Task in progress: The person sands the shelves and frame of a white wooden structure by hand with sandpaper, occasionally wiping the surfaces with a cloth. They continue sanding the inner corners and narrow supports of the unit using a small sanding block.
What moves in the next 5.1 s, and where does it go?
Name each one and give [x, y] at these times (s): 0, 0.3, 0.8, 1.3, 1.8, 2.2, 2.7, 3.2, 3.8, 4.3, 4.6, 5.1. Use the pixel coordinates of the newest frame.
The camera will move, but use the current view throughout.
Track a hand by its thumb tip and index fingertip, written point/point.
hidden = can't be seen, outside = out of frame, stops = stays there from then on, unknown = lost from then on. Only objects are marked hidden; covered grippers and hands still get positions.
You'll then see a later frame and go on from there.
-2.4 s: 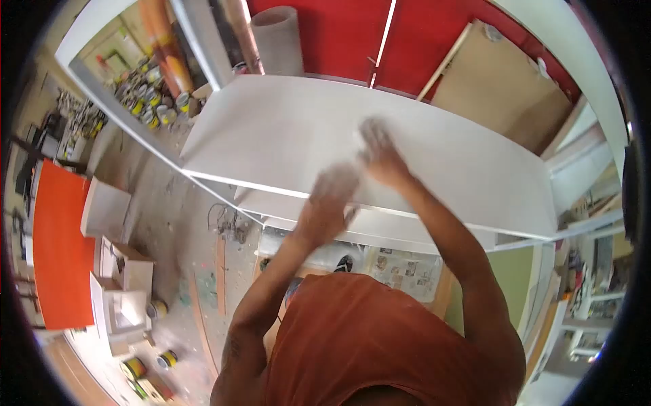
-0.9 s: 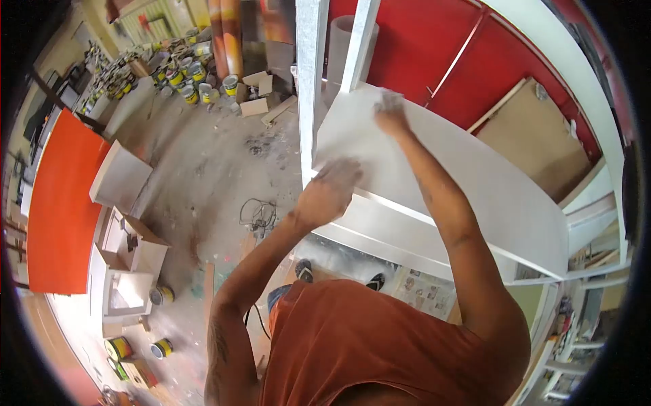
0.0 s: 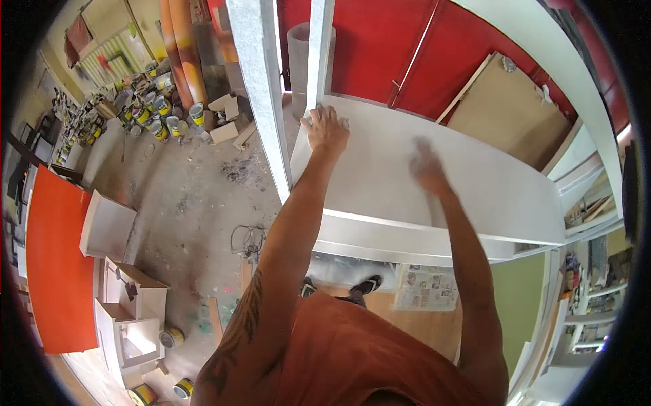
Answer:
folded white sandpaper: [419, 157] [375, 170] [380, 147] [357, 122] [384, 219] [396, 127] [413, 110] [448, 128] [446, 135] stops
left hand: [344, 119]/[329, 105] [343, 123]/[329, 109] [347, 178]/[334, 154] [345, 224]/[337, 197] [350, 227]/[366, 199] [394, 152]/[403, 154] [351, 75]/[326, 53] [347, 69]/[323, 50] [341, 72]/[323, 48] [339, 86]/[328, 80] [335, 70]/[329, 70] [331, 69]/[325, 56]
right hand: [411, 159]/[414, 141] [368, 178]/[372, 155] [372, 155]/[378, 136] [339, 131]/[352, 110] [394, 232]/[370, 211] [414, 149]/[392, 104] [415, 112]/[400, 103] [450, 132]/[442, 120] [450, 141]/[439, 126] stops

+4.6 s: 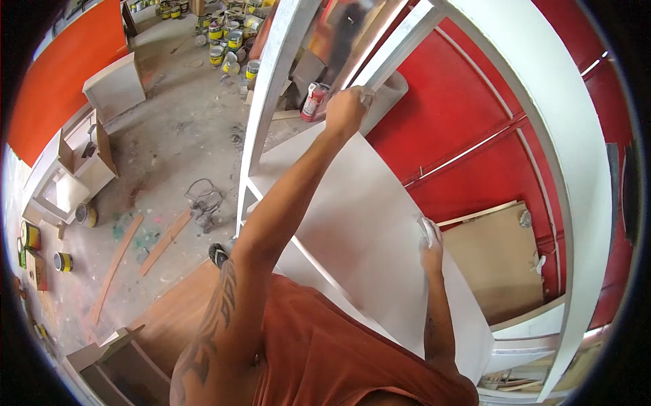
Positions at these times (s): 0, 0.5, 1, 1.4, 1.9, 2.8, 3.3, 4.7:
folded white sandpaper: [426, 231] [427, 231] [426, 231] [415, 241] [383, 264] stops
metal putty scraper: hidden hidden hidden hidden hidden hidden [564, 379] [423, 73]
left hand: [371, 102]/[367, 99] [370, 100]/[373, 85] [377, 94]/[379, 82] [370, 99]/[362, 88] [375, 83]/[367, 67] [374, 85]/[361, 68] [378, 82]/[364, 71] [326, 195]/[321, 192]
right hand: [426, 239]/[426, 220] [425, 237]/[425, 220] [426, 237]/[426, 219] [411, 249]/[413, 231] unknown

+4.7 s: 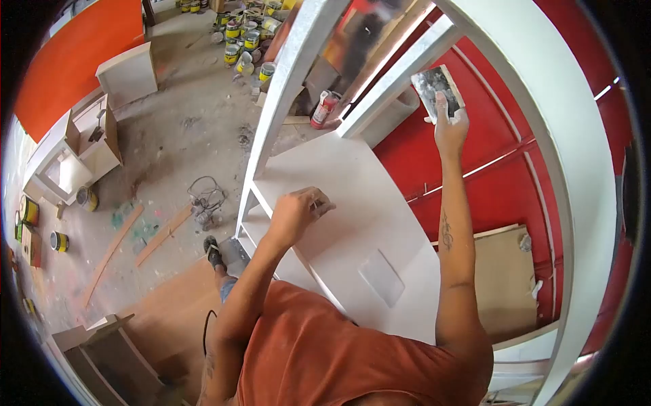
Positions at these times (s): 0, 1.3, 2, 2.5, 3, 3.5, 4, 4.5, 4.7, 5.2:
metal putty scraper: [437, 91] [424, 101] [369, 145] [368, 142] [366, 142] [332, 132] [328, 162] [331, 149] [344, 144] [345, 132]
left hand: [330, 207]/[325, 204] [329, 204]/[328, 201] [330, 202]/[328, 199] [329, 203]/[327, 200] [328, 204]/[327, 200] [328, 205]/[326, 201] [327, 221]/[329, 217] [303, 249]/[313, 237] [306, 243]/[315, 227] [316, 194]/[311, 166]
right hand: [439, 94]/[437, 94] [419, 106]/[418, 109] [371, 147]/[371, 142] [372, 143]/[374, 142] [369, 144]/[372, 143] [335, 138]/[346, 150] [341, 174]/[339, 159] [341, 158]/[340, 149] [347, 146]/[348, 141] [348, 145]/[350, 142]

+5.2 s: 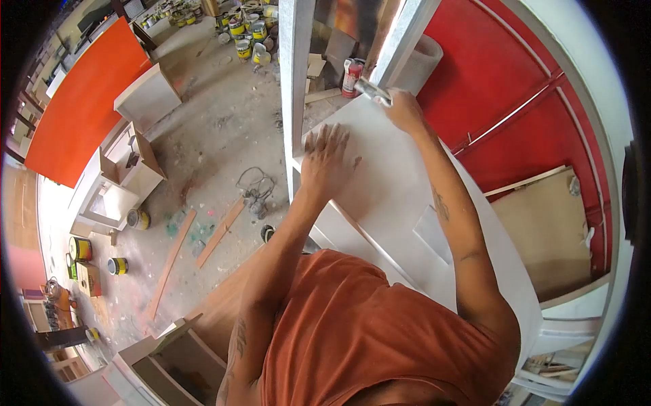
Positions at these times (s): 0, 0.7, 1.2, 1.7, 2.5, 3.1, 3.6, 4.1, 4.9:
folded white sandpaper: [432, 234] [432, 234] [432, 234] [432, 234] [416, 260] [415, 198] [402, 73] [411, 72] [406, 76]
metal putty scraper: [372, 92] [425, 149] [530, 338] hidden hidden hidden hidden hidden hidden
left hand: [357, 158]/[346, 131] [378, 154]/[366, 124] [409, 201]/[410, 171] [372, 168]/[377, 147] [354, 245]/[374, 216] [382, 195]/[379, 193] [359, 163]/[352, 165] [359, 165]/[354, 166] [359, 166]/[352, 172]
right hand: [378, 104]/[379, 101] [435, 152]/[435, 144] [529, 347]/[537, 331] unknown

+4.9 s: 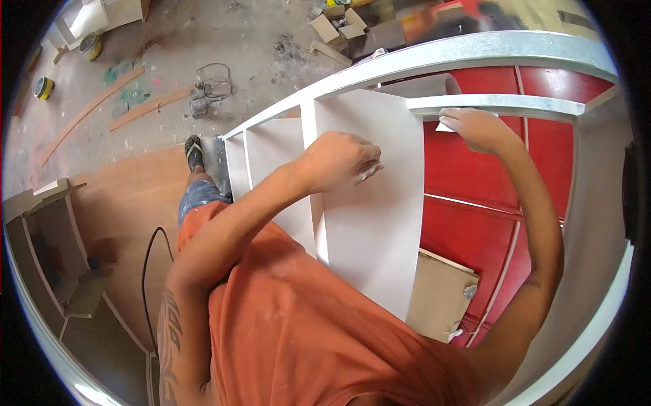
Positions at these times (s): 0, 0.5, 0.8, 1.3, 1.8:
folded white sandpaper: [453, 123] [452, 126] [431, 127] [447, 125] [449, 123]
right hand: [460, 128]/[443, 121] [459, 128]/[445, 120] [445, 131]/[430, 122] [457, 128]/[440, 120] [458, 128]/[444, 121]

